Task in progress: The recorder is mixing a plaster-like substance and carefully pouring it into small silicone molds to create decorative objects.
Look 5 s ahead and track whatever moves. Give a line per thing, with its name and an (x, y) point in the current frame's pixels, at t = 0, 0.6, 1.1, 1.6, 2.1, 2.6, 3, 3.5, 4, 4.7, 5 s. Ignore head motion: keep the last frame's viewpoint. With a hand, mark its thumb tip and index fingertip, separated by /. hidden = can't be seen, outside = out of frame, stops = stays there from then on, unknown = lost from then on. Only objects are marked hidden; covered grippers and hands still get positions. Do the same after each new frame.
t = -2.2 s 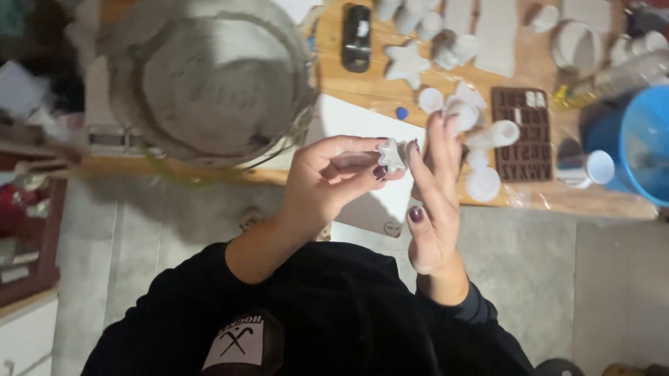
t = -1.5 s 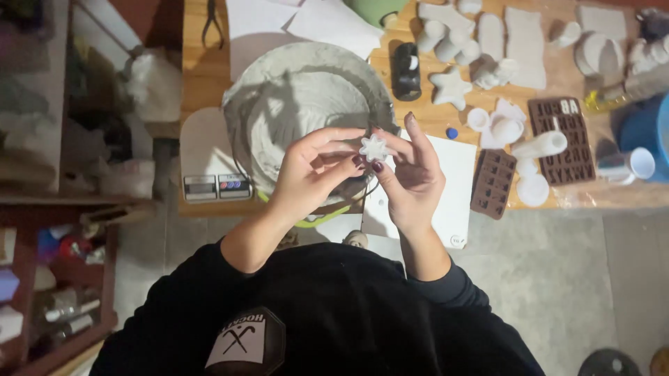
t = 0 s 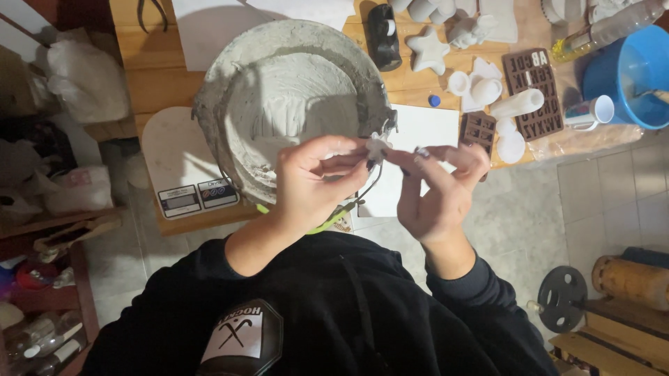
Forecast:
small snowflake silicone mold: (376, 147) (353, 139) (352, 140) (365, 146) (372, 155) (376, 160) (376, 158) (318, 146) (370, 174) (578, 243) outside
left hand: (364, 167)/(361, 147) (343, 157)/(341, 134) (345, 157)/(343, 134) (352, 165)/(352, 142) (356, 173)/(358, 150) (354, 175)/(357, 154) (349, 173)/(351, 150) (292, 158)/(290, 139) (319, 187)/(318, 169) (480, 219)/(484, 205) (582, 173)/(582, 164)
right hand: (416, 163)/(415, 152) (390, 138)/(388, 121) (412, 142)/(417, 115) (395, 177)/(374, 166) (402, 179)/(409, 149) (408, 200)/(387, 148) (433, 145)/(453, 100) (390, 166)/(389, 147) (324, 180)/(320, 170) (453, 227)/(465, 222) (578, 247)/(590, 247)

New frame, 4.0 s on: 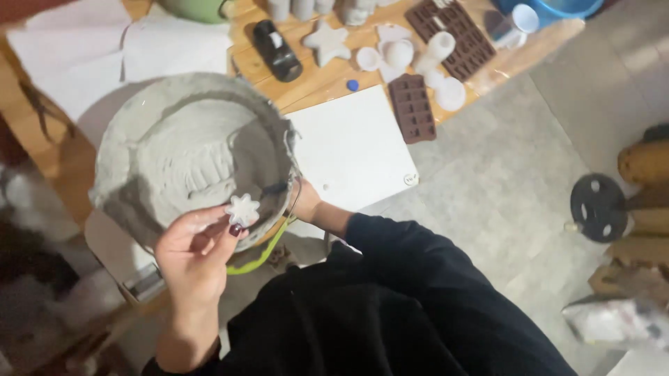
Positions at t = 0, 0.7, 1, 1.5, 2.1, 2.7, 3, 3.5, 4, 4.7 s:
small snowflake silicone mold: (243, 210) (435, 181) (523, 86) outside (395, 6) (402, 4) (398, 5) outside stops
left hand: (235, 227)/(227, 210) (414, 190)/(413, 174) (504, 99)/(502, 89) outside (393, 11)/(390, 8) (404, 14)/(393, 2) (400, 16)/outside outside outside (489, 236)/(491, 237)
right hand: (284, 198)/(276, 190) (414, 197)/(423, 188) (551, 165)/(563, 161) (570, 131)/(578, 124) (539, 154)/(545, 149) (528, 149)/(532, 143) (526, 149)/(530, 143) (528, 138)/(531, 133) (524, 105)/(528, 102) (492, 115)/(490, 110)

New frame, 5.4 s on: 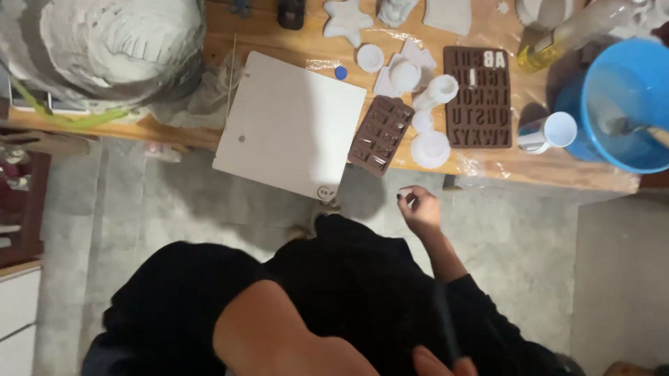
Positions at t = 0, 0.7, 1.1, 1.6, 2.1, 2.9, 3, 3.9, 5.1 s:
small brown silicone number mold: (380, 134) (380, 134) (389, 133) (395, 119) (386, 122) (273, 82) (269, 72) (235, 25) (228, 1)
white ball-shaped silicone mold: (405, 75) (405, 75) (405, 75) (405, 75) (405, 75) (405, 75) (405, 75) (405, 75) (416, 65)
left hand: (336, 223)/(341, 210) (267, 151)/(278, 143) (274, 166)/(288, 159) (291, 163)/(301, 160) (347, 120)/(368, 109) (264, 92)/(259, 67) (257, 81)/(241, 62) (270, 62)/(270, 46) (406, 95)/(423, 55)
right hand: (398, 195)/(402, 189) (386, 185)/(382, 183) (397, 183)/(396, 185) (416, 165)/(417, 170) (454, 173)/(454, 170) (315, 145)/(314, 136) (312, 156)/(310, 145) (342, 181)/(337, 175) (372, 192)/(368, 188)

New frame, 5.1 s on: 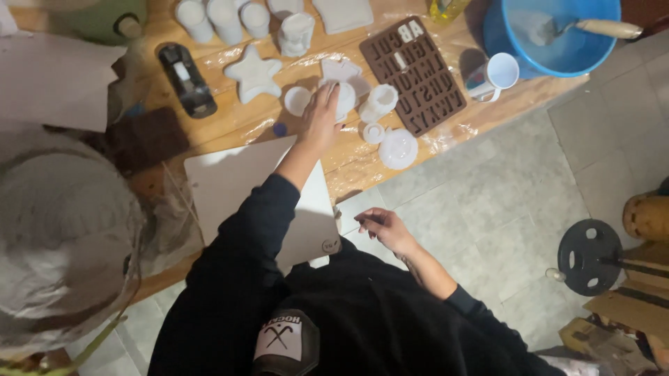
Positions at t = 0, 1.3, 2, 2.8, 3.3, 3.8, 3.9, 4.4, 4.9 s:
white ball-shaped silicone mold: (339, 99) (340, 147) (332, 157) stops
small white cylindrical silicone mold: (373, 133) (373, 133) (365, 141) (330, 216) (320, 219) (364, 136) (362, 134) (343, 138) (343, 138)
tall white silicone mold: (378, 102) (378, 102) (378, 102) (378, 102) (378, 102) (378, 102) (378, 102) (367, 108) (221, 207)
left hand: (343, 123)/(338, 86) (345, 162)/(341, 133) (309, 224)/(300, 198) (318, 217)/(320, 203) (312, 220)/(312, 208) (301, 220)/(303, 210) (299, 220)/(301, 211) (278, 237)/(278, 226) (227, 260)/(227, 249)
right hand: (364, 224)/(358, 221) (376, 205)/(369, 198) (355, 153)/(375, 132) (330, 229)/(338, 205) (321, 231)/(329, 208) (362, 143)/(372, 128) (360, 142)/(368, 125) (360, 115)/(369, 98) (258, 183)/(265, 156)

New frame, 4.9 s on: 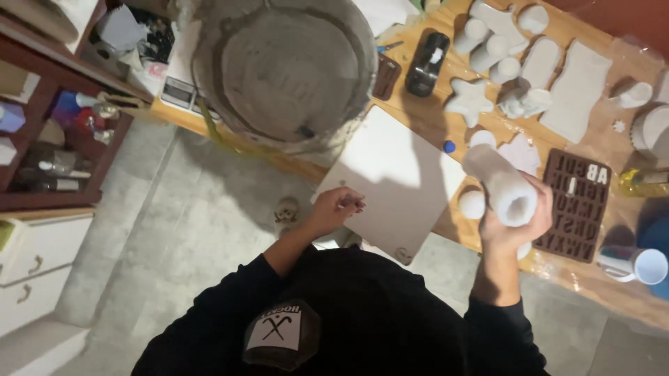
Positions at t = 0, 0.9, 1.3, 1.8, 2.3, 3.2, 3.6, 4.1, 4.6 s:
plaster bucket with green handle: (280, 65) (280, 65) (280, 65) (280, 65) (280, 65) (312, 95) (315, 109) (319, 113) (315, 117)
tall white silicone mold: (502, 186) (387, 160) (398, 143) stops
spoon with blue handle: (305, 131) (305, 131) (305, 131) (305, 131) (298, 126) (288, 118) (300, 124) (300, 137) (321, 121)
left hand: (353, 204)/(359, 197) (332, 202)/(333, 198) (351, 179)/(346, 177) (270, 183)/(263, 191) (217, 53)/(222, 47) (243, 81)/(249, 48) (248, 94)/(254, 66) (248, 97)/(256, 71) (244, 101)/(255, 72)
right hand: (483, 186)/(516, 176) (392, 193)/(425, 171) (368, 234)/(374, 225) (356, 213)/(352, 206) (322, 137)/(328, 135) (296, 156)/(302, 150) (326, 156)/(328, 138) (323, 174)/(318, 143) (336, 166)/(345, 137)

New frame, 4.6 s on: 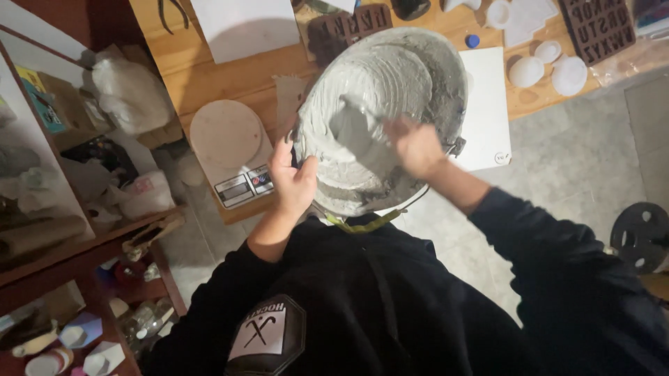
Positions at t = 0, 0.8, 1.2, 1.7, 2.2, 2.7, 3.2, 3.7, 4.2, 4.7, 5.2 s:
plaster bucket with green handle: (380, 120) (382, 111) (386, 118) (379, 106) (379, 104) (375, 113) (383, 120) (339, 99) (297, 83) stops
spoon with blue handle: (371, 120) (341, 157) (364, 158) (342, 167) (364, 172) (358, 157) (354, 156) (354, 128) (359, 49) (372, 59) (394, 37)
left hand: (310, 154)/(305, 122) (316, 154)/(305, 125) (320, 156)/(312, 127) (314, 153)/(299, 119) (313, 152)/(295, 117) (310, 155)/(296, 123) (325, 167)/(306, 132) (273, 145)/(258, 114) (205, 149)/(219, 139) (456, 113)/(422, 75) (444, 104)/(433, 76)
right hand: (399, 147)/(389, 118) (361, 168)/(359, 171) (381, 164)/(383, 167) (361, 181)/(359, 177) (383, 184)/(383, 174) (373, 162)/(375, 155) (376, 165)/(377, 164) (396, 140)/(390, 139) (406, 39)/(401, 40) (409, 41)/(402, 42) (436, 19)/(428, 21)

